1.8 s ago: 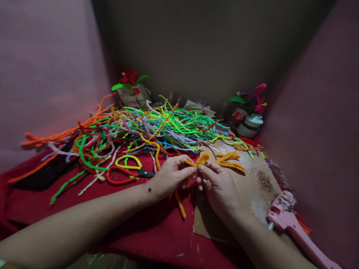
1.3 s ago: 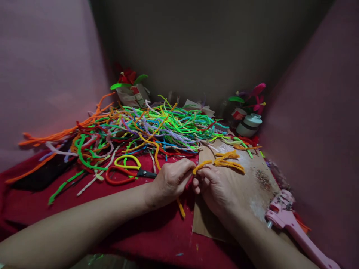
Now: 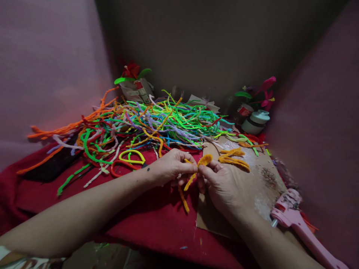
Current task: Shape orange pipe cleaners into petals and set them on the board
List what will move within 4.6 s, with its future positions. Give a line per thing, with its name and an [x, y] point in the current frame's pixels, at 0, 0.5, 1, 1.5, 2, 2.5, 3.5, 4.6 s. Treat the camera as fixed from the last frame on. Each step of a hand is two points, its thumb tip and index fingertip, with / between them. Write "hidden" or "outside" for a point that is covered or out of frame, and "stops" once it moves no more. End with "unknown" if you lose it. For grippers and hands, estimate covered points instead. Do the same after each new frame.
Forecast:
orange pipe cleaner petal: [203, 162] [204, 164] [199, 163] [201, 165] [200, 168] [199, 168] [196, 167] [195, 164]
left hand: [202, 168]/[196, 172] [195, 169]/[196, 171] [196, 171]/[193, 176] [192, 171]/[193, 173] [191, 170]/[192, 173] [194, 171]/[193, 173] [190, 172]/[190, 172] [198, 169]/[197, 169]
right hand: [198, 165]/[199, 169] [196, 168]/[198, 170] [196, 167]/[198, 171] [195, 171]/[197, 173] [194, 173]/[195, 176] [192, 173]/[194, 174] [193, 173]/[194, 173] [193, 171]/[194, 177]

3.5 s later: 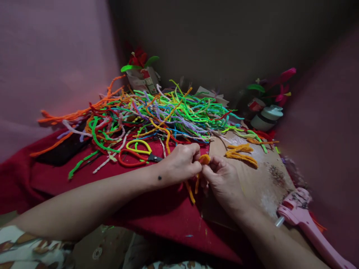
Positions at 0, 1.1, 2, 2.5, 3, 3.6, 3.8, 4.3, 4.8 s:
orange pipe cleaner petal: [204, 160] [203, 157] [198, 163] [200, 163] [212, 151] [218, 149] [217, 151] [217, 152] [218, 155]
left hand: [197, 164]/[198, 164] [206, 162]/[205, 161] [200, 155]/[199, 160] [205, 153]/[200, 161] [207, 154]/[200, 155] [210, 149]/[203, 152] [216, 171]/[208, 173] [210, 162]/[210, 156] [206, 170]/[209, 170]
right hand: [200, 165]/[201, 166] [200, 163]/[201, 169] [195, 168]/[193, 174] [197, 166]/[194, 174] [207, 157]/[207, 163] [211, 153]/[212, 156] [209, 155]/[209, 157] [210, 155]/[210, 157] [210, 156]/[213, 166]

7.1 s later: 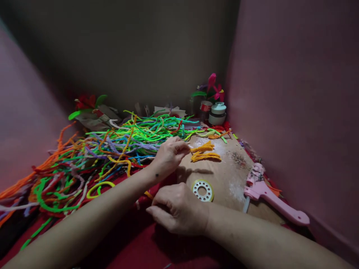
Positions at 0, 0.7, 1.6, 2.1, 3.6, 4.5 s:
long wavy orange pipe cleaner: [148, 194] [148, 194] [148, 194] [154, 177] [183, 169] [186, 161]
left hand: [188, 150]/[190, 152] [193, 145]/[194, 147] [125, 157]/[129, 157] [123, 158]/[127, 161] [154, 195]/[160, 189] [152, 179]/[155, 178]
right hand: [149, 210]/[156, 215] [151, 207]/[157, 209] [157, 194]/[163, 205] [171, 164]/[172, 165] [203, 138]/[196, 138] unknown

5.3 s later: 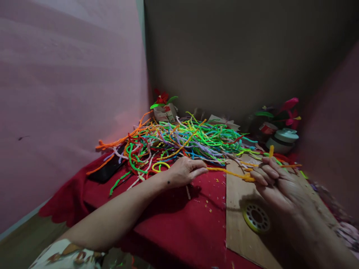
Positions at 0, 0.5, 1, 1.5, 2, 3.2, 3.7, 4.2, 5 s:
long wavy orange pipe cleaner: [236, 175] [225, 192] [227, 192] [227, 189] [230, 183] [230, 182] [223, 199] [228, 203] [227, 202]
long orange pipe cleaner: hidden hidden [180, 121] [176, 81] [248, 152] [225, 174] [218, 196] [220, 204] [217, 203]
left hand: [206, 170]/[207, 172] [187, 118]/[188, 117] [185, 114]/[183, 111] [177, 84]/[174, 86] [247, 156]/[239, 163] [206, 167]/[200, 170] [206, 125]/[206, 124] [207, 134]/[206, 132] unknown
right hand: [266, 159]/[271, 162] [247, 165]/[250, 168] [247, 165]/[244, 167] [249, 166]/[247, 165] [257, 163]/[260, 160] [249, 171]/[261, 172] [245, 170]/[251, 172] [243, 168]/[248, 171] [243, 168]/[248, 171]

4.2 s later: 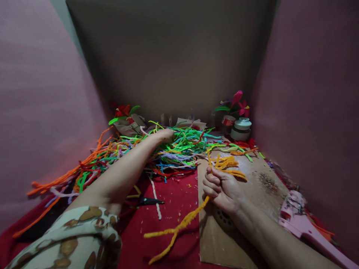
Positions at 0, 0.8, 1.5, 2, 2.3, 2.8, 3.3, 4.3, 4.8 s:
long wavy orange pipe cleaner: [195, 214] [194, 213] [193, 208] [191, 215] [192, 214] [190, 215] [195, 230] [193, 209] [187, 189]
long orange pipe cleaner: [190, 217] [188, 218] [190, 211] [188, 220] [189, 216] [191, 211] [193, 226] [179, 170] [191, 186]
orange pipe cleaner petal: hidden hidden [202, 164] [204, 172] [205, 170] [207, 150] [227, 151] stops
right hand: [209, 169]/[212, 172] [209, 169]/[212, 171] [214, 162]/[211, 164] [210, 167]/[204, 165] [212, 167]/[206, 166] [212, 171]/[209, 175] [206, 191]/[198, 187] [211, 167]/[204, 168] [212, 164]/[207, 165]

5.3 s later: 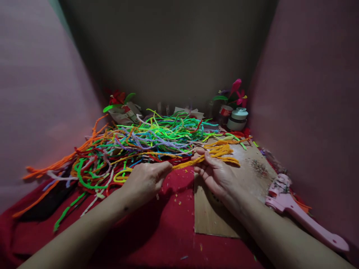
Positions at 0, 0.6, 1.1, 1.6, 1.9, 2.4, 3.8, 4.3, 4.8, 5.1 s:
long wavy orange pipe cleaner: [179, 166] [178, 167] [176, 165] [177, 161] [172, 174] [204, 205] [214, 213] stops
long orange pipe cleaner: [183, 164] [180, 164] [163, 154] stops
red and yellow scissors: [125, 178] [125, 178] [125, 178] [125, 178] [135, 187] hidden [166, 153] [176, 167] stops
left hand: [166, 173]/[168, 177] [168, 169]/[170, 171] [155, 175]/[160, 177] [150, 155]/[156, 151] [128, 175]/[131, 177] unknown
right hand: [204, 152]/[200, 151] [198, 159]/[197, 153] [200, 156]/[201, 157] [204, 155]/[207, 155] [201, 157]/[202, 158] [201, 157]/[204, 159] [189, 171]/[192, 172] [198, 160]/[201, 164] [199, 159]/[201, 161] [198, 160]/[201, 160]

